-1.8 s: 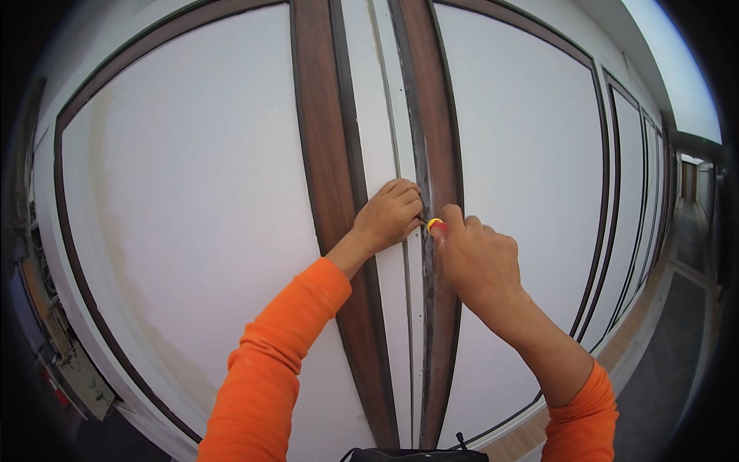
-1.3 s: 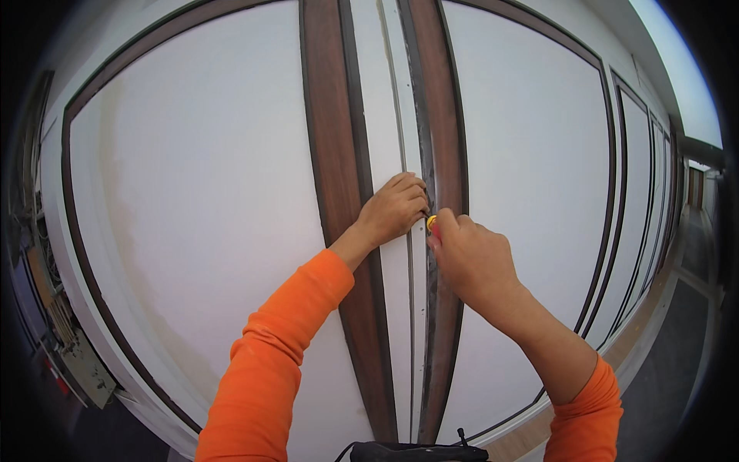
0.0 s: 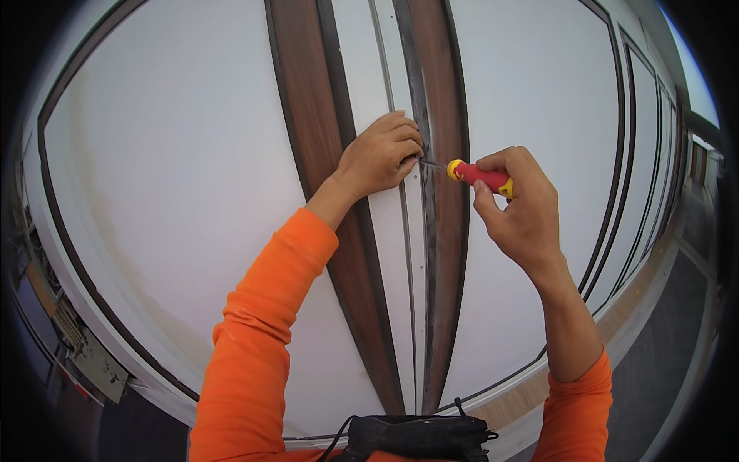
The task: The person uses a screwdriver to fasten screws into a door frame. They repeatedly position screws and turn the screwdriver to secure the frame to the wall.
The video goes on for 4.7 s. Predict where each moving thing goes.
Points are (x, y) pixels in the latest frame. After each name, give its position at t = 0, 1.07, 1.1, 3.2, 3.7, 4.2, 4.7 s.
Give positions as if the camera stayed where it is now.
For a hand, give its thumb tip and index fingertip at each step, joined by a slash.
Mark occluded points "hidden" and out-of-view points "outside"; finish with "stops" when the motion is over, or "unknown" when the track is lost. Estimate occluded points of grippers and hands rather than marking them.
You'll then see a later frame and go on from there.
red and yellow screwdriver: (468, 173) (458, 161) (455, 162) hidden hidden hidden hidden
right hand: (483, 183)/(488, 171) (460, 159)/(478, 152) (454, 163)/(473, 154) unknown

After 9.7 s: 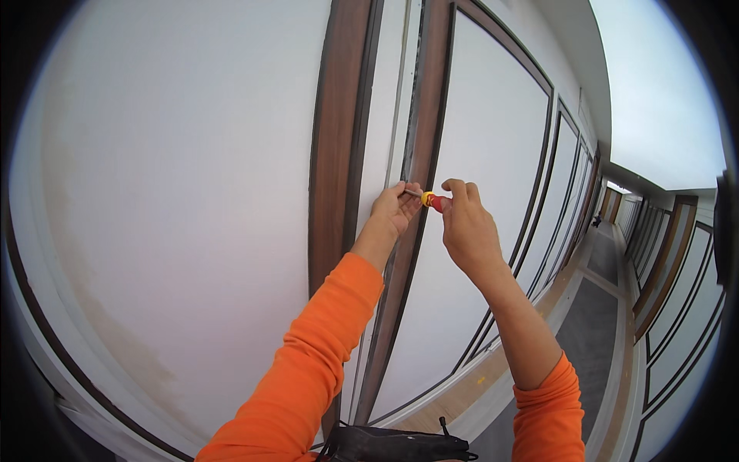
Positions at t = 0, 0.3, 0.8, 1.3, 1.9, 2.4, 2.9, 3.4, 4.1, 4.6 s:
red and yellow screwdriver: (435, 202) (435, 212) (444, 262) (463, 298) (452, 291) (446, 285) (438, 251) (435, 232) (433, 217) (433, 221)
left hand: (399, 183)/(407, 183) (397, 186)/(409, 184) (394, 185)/(405, 185) (400, 183)/(411, 185) (403, 234)/(407, 238) (400, 234)/(405, 238) (397, 215)/(404, 217) (395, 205)/(403, 206) (401, 204)/(416, 204) (402, 203)/(415, 204)
right hand: (446, 207)/(445, 194) (448, 228)/(441, 206) (450, 282)/(459, 262) (473, 315)/(474, 300) (457, 307)/(464, 289) (452, 304)/(458, 285) (448, 271)/(446, 253) (447, 244)/(443, 230) (448, 230)/(451, 210) (443, 243)/(456, 225)

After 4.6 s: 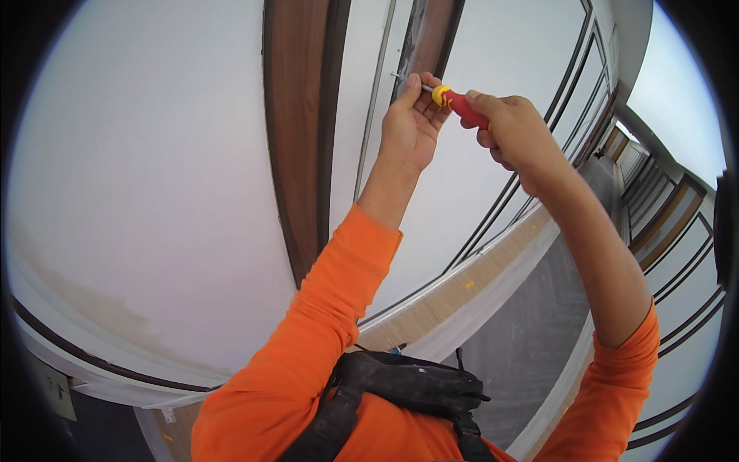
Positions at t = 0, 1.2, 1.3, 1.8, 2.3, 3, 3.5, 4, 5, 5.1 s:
red and yellow screwdriver: (453, 102) (430, 95) (432, 95) (442, 84) (431, 76) (455, 97) (449, 103) (419, 106) (409, 107) (404, 105)
small metal screw: (394, 74) (402, 78) (400, 74) (414, 65) (407, 67) (398, 71) (392, 70) hidden hidden hidden
left hand: (409, 75)/(426, 78) (387, 75)/(403, 73) (385, 69)/(402, 68) (387, 64)/(399, 59) (380, 63)/(402, 59) (422, 77)/(440, 75) (416, 72)/(431, 74) (385, 90)/(400, 81) (367, 83)/(385, 81) (365, 83)/(383, 81)
right hand: (465, 134)/(484, 113) (442, 133)/(452, 123) (443, 136)/(446, 124) (444, 108)/(458, 93) (448, 117)/(457, 110) (472, 96)/(479, 85) (464, 98)/(478, 109) (433, 137)/(440, 120) (416, 148)/(428, 132) (414, 147)/(425, 130)

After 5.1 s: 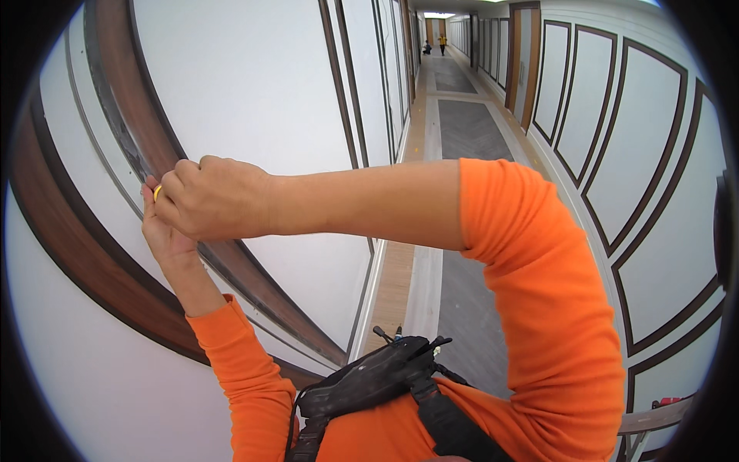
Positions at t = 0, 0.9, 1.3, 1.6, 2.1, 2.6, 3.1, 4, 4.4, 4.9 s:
red and yellow screwdriver: (157, 193) (168, 178) (185, 171) (190, 181) (164, 179) (163, 191) (174, 188) (175, 191) (167, 183) (188, 178)
small metal screw: hidden (143, 185) (144, 187) (149, 193) (147, 193) (144, 193) (145, 191) (135, 201) (132, 204) (144, 191)
left hand: (148, 187)/(157, 174) (147, 185)/(156, 170) (167, 174)/(177, 161) (162, 177)/(175, 165) (162, 175)/(171, 161) (152, 188)/(158, 173) (152, 188)/(159, 171) (166, 170)/(178, 158) stops
right hand: (187, 213)/(186, 193) (194, 195)/(189, 166) (191, 160)/(213, 160) (201, 185)/(223, 172) (197, 182)/(185, 165) (190, 203)/(189, 183) (190, 205)/(201, 196) (187, 203)/(175, 185) (175, 176)/(179, 158) (204, 164)/(212, 168)

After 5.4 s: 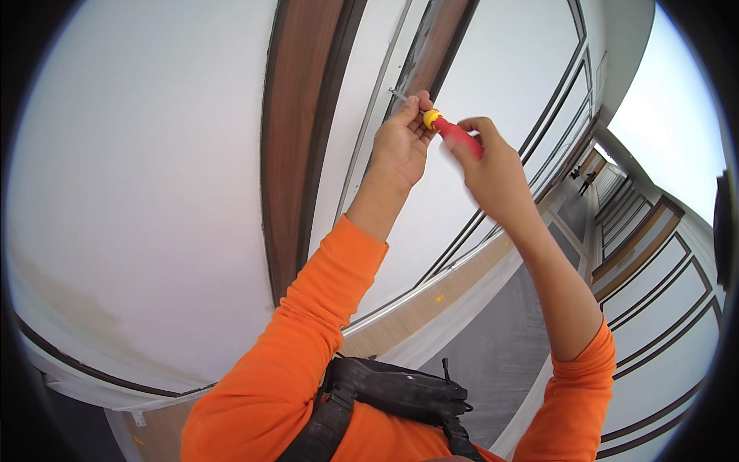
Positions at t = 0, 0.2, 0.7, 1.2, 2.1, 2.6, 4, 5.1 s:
red and yellow screwdriver: (443, 127) (436, 126) (426, 125) (431, 120) (436, 129) (436, 126) (438, 134) (432, 130)
small metal screw: (393, 91) (393, 91) (405, 99) (400, 98) (390, 96) (387, 97) (389, 101) (391, 104)
left hand: (409, 98)/(424, 95) (402, 94)/(417, 94) (374, 94)/(389, 90) (400, 96)/(416, 95) (403, 98)/(420, 96) (404, 101)/(419, 99) (405, 104)/(419, 102) (397, 104)/(414, 102)
right hand: (457, 136)/(460, 135) (450, 149)/(455, 143) (424, 146)/(442, 146) (445, 142)/(447, 129) (443, 141)/(453, 136) (445, 146)/(462, 125) (452, 144)/(454, 159) (454, 157)/(452, 137)

